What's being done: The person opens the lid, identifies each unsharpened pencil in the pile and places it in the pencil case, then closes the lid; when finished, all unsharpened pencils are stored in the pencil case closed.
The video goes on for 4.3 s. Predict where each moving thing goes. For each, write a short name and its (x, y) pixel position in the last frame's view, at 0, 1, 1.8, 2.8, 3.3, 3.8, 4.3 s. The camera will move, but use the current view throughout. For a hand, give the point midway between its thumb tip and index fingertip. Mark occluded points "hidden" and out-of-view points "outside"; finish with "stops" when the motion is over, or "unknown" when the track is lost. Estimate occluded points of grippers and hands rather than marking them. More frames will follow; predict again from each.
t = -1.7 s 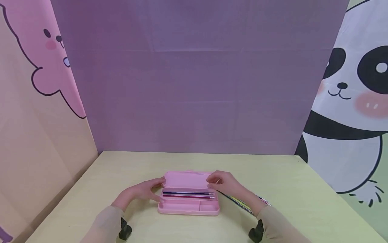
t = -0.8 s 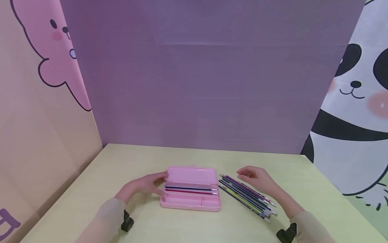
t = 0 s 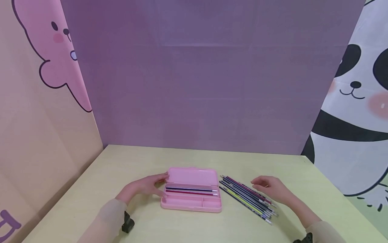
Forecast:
red pencil: (250, 190) (250, 190) (250, 190) (251, 188) (249, 182) (245, 180) (235, 183)
right hand: (257, 183) (262, 190) (264, 193) (265, 192) (266, 184) (261, 182) (251, 184)

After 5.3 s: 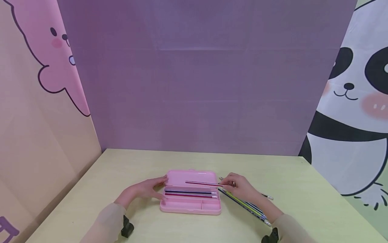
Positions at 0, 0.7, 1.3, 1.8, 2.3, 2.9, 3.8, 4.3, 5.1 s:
red pencil: (211, 184) (194, 188) (191, 193) stops
right hand: (228, 184) (216, 186) (212, 190) (209, 193) (210, 194) (210, 192) (218, 184) (228, 179) (240, 180)

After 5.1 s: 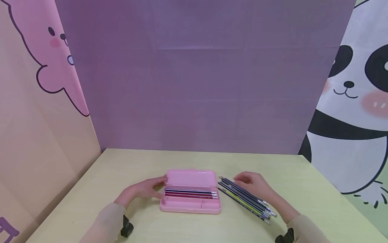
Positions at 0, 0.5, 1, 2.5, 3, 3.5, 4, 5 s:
dark patterned pencil: hidden hidden hidden (246, 193) (245, 189) (242, 184) (237, 182) (217, 183)
right hand: (240, 179) (247, 184) (252, 190) (257, 196) (259, 191) (258, 185) (253, 184) (234, 183)

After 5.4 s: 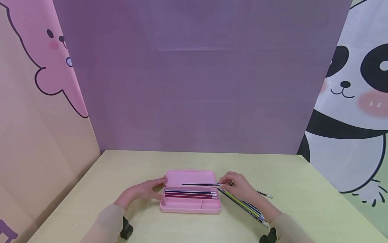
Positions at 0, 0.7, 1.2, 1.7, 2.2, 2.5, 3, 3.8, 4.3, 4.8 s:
dark patterned pencil: (207, 185) (195, 189) (191, 192) (191, 195) (191, 197) stops
right hand: (226, 183) (215, 185) (211, 189) (210, 193) (210, 194) (209, 193) (213, 185) (226, 176) (233, 176) (240, 179)

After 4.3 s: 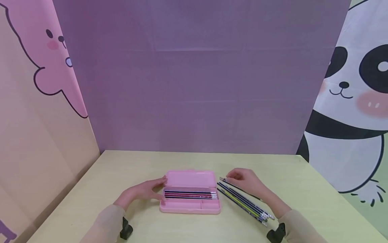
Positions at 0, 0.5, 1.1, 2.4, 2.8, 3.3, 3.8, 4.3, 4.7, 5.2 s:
dark blue pencil: hidden hidden hidden hidden (242, 197) (240, 194) (241, 188) (238, 185) (232, 184) (221, 182)
right hand: (233, 176) (240, 179) (245, 188) (253, 198) (253, 199) (255, 199) (256, 190) (253, 185) (248, 185) (237, 183)

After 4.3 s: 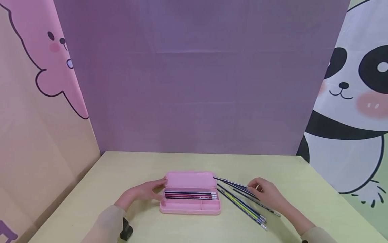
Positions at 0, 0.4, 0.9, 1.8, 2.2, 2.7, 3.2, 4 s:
dark blue pencil: (238, 186) (232, 185) (221, 183) (197, 186) (191, 189) (190, 192) stops
right hand: (253, 185) (248, 185) (237, 184) (214, 185) (208, 188) (207, 191) (208, 191) (215, 184)

